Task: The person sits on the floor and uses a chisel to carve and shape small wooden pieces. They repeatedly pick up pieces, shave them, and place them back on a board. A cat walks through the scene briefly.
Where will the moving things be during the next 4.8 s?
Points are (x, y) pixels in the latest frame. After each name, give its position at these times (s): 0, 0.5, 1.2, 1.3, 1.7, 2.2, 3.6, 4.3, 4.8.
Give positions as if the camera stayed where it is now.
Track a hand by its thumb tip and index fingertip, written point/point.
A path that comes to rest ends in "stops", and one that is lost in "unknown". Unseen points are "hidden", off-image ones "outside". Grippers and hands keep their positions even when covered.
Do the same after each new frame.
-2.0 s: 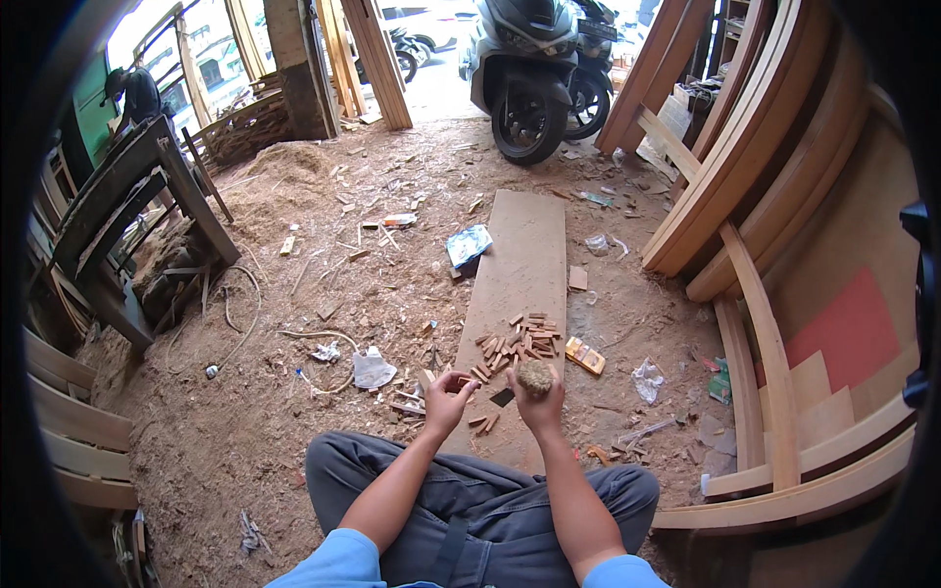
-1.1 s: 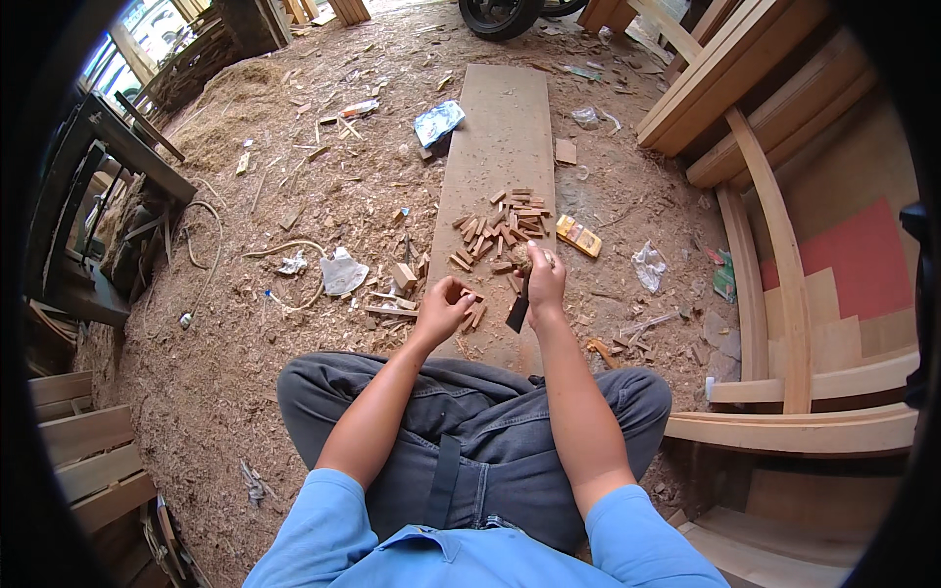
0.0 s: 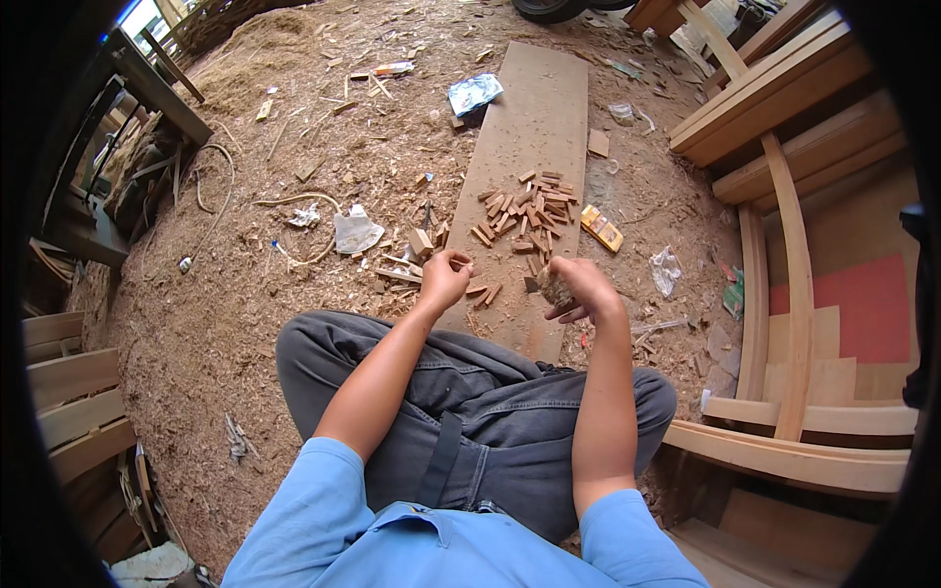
chisel with worn wooden handle: (547, 285) (533, 266) (539, 265) (537, 262) (527, 268) (518, 272) stops
small reddish wooden peg: (460, 265) (463, 271) (504, 300) stops
left hand: (471, 269)/(467, 264) (476, 274)/(473, 270) (498, 298)/(499, 294) (498, 299)/(499, 295) (498, 299)/(498, 295) stops
right hand: (552, 265)/(552, 274) (540, 234)/(556, 250) (549, 237)/(544, 228) (552, 237)/(544, 228) (541, 236)/(533, 235) (523, 242)/(517, 252) (520, 248)/(513, 257) (522, 244)/(514, 253) (524, 244)/(512, 249)

